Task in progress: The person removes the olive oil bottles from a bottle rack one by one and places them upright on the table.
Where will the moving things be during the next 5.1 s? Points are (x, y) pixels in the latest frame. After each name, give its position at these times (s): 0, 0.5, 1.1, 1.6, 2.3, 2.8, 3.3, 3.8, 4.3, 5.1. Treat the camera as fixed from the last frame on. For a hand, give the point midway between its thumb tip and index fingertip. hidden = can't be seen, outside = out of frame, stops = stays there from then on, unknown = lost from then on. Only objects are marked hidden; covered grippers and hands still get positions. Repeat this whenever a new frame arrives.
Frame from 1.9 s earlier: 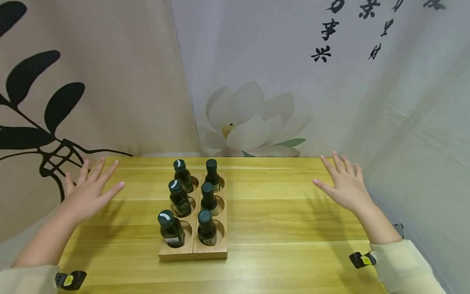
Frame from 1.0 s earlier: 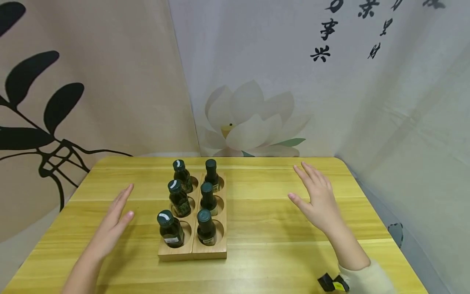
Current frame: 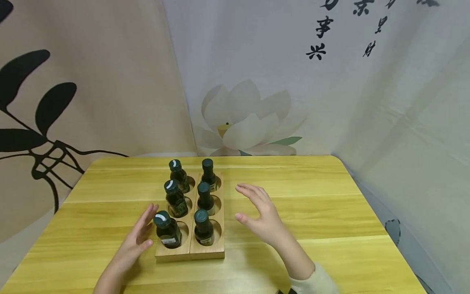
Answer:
small dark olive oil bottle: (203, 229) (203, 229) (203, 229) (203, 228) (204, 227) (211, 219) (224, 202) (239, 179) (242, 166) (239, 171)
left hand: (150, 219) (158, 227) (160, 235) stops
right hand: (231, 201) (210, 209) (198, 216) (195, 216) (197, 213) (204, 204) (219, 186) (235, 163) (239, 149) (235, 156)

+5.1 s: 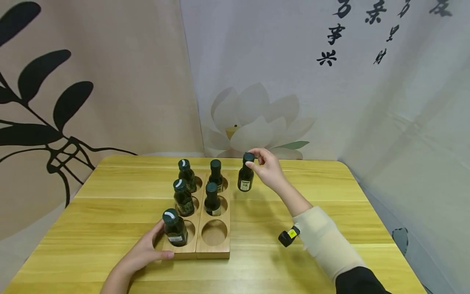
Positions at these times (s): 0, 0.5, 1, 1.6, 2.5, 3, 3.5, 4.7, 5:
small dark olive oil bottle: (212, 200) (212, 200) (212, 200) (212, 200) (212, 200) (213, 199) (215, 197) (249, 182) (259, 179)
right hand: (243, 158) (242, 166) (242, 168) (231, 170) (205, 189) (205, 190) (208, 185) (244, 166) (253, 164)

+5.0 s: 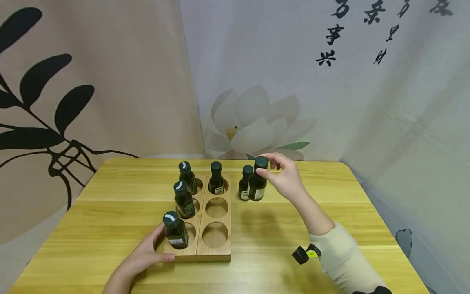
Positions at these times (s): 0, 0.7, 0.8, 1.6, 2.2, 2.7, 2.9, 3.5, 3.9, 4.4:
small dark olive oil bottle: (258, 180) (268, 173) (267, 172) (265, 180) (266, 184) stops
right hand: (253, 165) (264, 158) (264, 158) (262, 168) (262, 172) (262, 164) (257, 163) (229, 166) (216, 167) (211, 166)

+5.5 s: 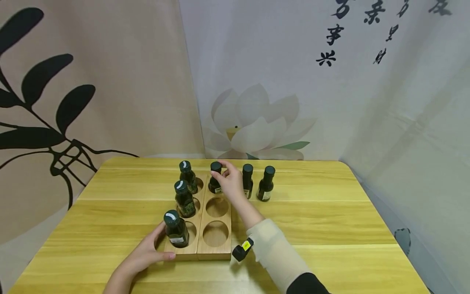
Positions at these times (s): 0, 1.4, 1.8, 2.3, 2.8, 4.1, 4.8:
small dark olive oil bottle: (216, 178) (223, 165) (238, 163) (260, 160) (282, 161) (291, 175) (288, 182)
right hand: (209, 166) (217, 147) (232, 144) (256, 141) (279, 142) (289, 159) (286, 168)

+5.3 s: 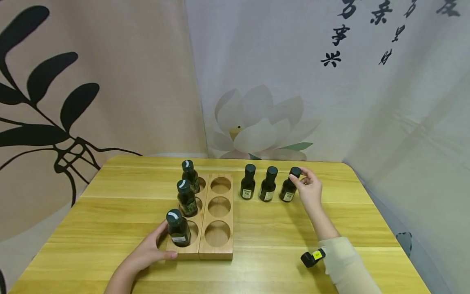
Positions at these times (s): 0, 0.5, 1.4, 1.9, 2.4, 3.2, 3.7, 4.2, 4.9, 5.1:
olive oil bottle with white-marked cap: (178, 229) (178, 229) (178, 229) (178, 229) (178, 229) (178, 229) (178, 229) (182, 222) (204, 201) (215, 198)
right hand: (289, 171) (294, 167) (247, 178) (206, 194) (180, 209) (169, 217) (167, 219) (173, 209) (198, 187) (209, 183)

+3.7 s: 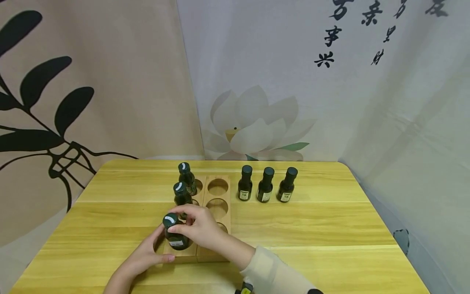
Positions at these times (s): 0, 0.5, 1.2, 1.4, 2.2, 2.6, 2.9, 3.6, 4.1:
olive oil bottle with white-marked cap: (175, 232) (179, 224) (201, 203) (211, 199) (244, 188) (247, 189) (248, 194) (246, 202) (247, 201)
right hand: (164, 221) (170, 212) (194, 189) (205, 184) (240, 172) (245, 173) (245, 178) (243, 188) (245, 185)

